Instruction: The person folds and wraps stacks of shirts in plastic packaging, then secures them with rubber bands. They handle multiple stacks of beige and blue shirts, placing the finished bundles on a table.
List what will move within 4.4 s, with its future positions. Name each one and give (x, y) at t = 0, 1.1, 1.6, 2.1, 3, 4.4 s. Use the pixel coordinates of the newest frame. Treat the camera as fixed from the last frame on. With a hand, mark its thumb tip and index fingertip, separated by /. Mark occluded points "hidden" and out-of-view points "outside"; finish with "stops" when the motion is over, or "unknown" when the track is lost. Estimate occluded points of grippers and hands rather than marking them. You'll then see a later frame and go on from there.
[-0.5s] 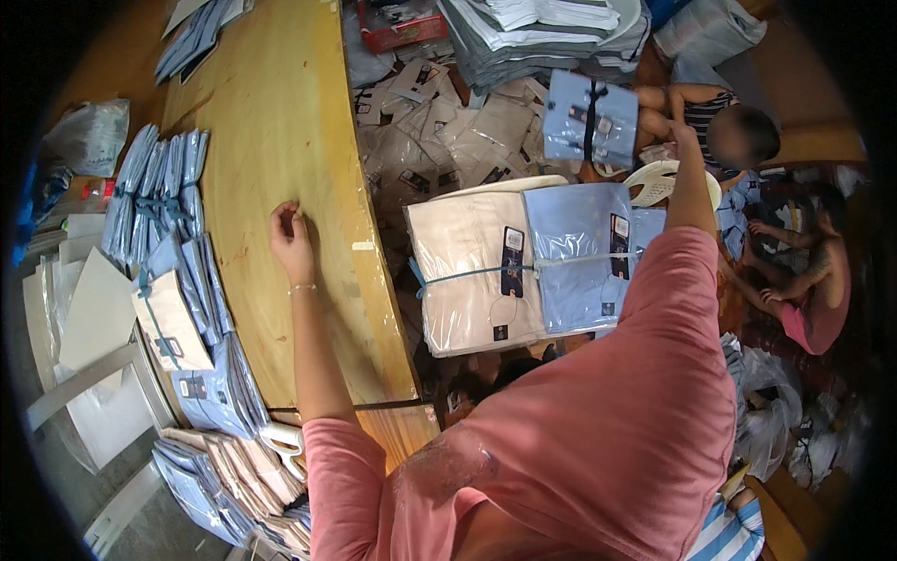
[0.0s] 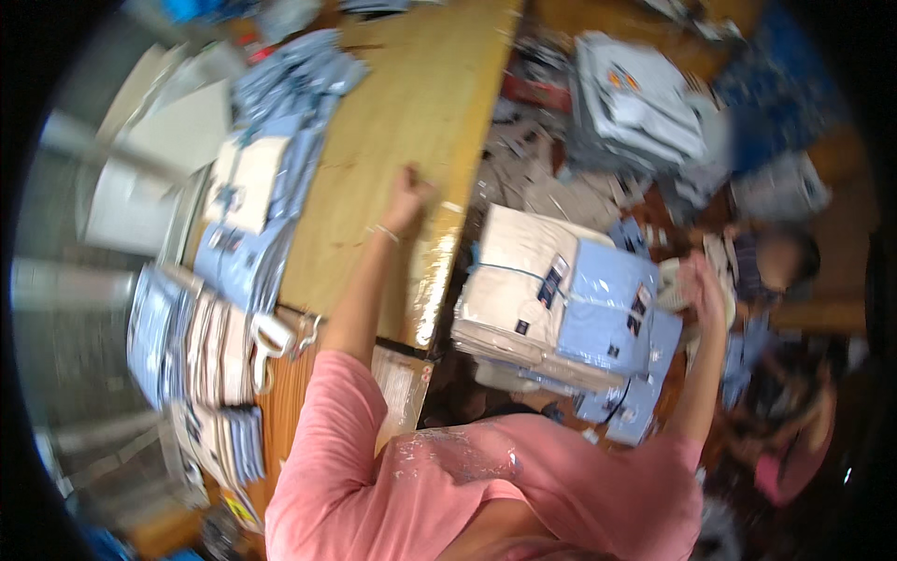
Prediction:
beige shirt in clear plastic packaging: hidden outside (329, 521) (354, 505) (363, 492) (353, 448)
left hand: (421, 189)/(412, 169) (373, 542)/(339, 546) (330, 530)/(302, 521) (340, 501)/(318, 495) (347, 489)/(328, 480) (333, 554)/(327, 543)
right hand: (700, 257)/(691, 248) (323, 555)/(320, 545) (326, 503)/(304, 492) (338, 504)/(313, 499) (346, 491)/(326, 479) (333, 429)/(326, 418)

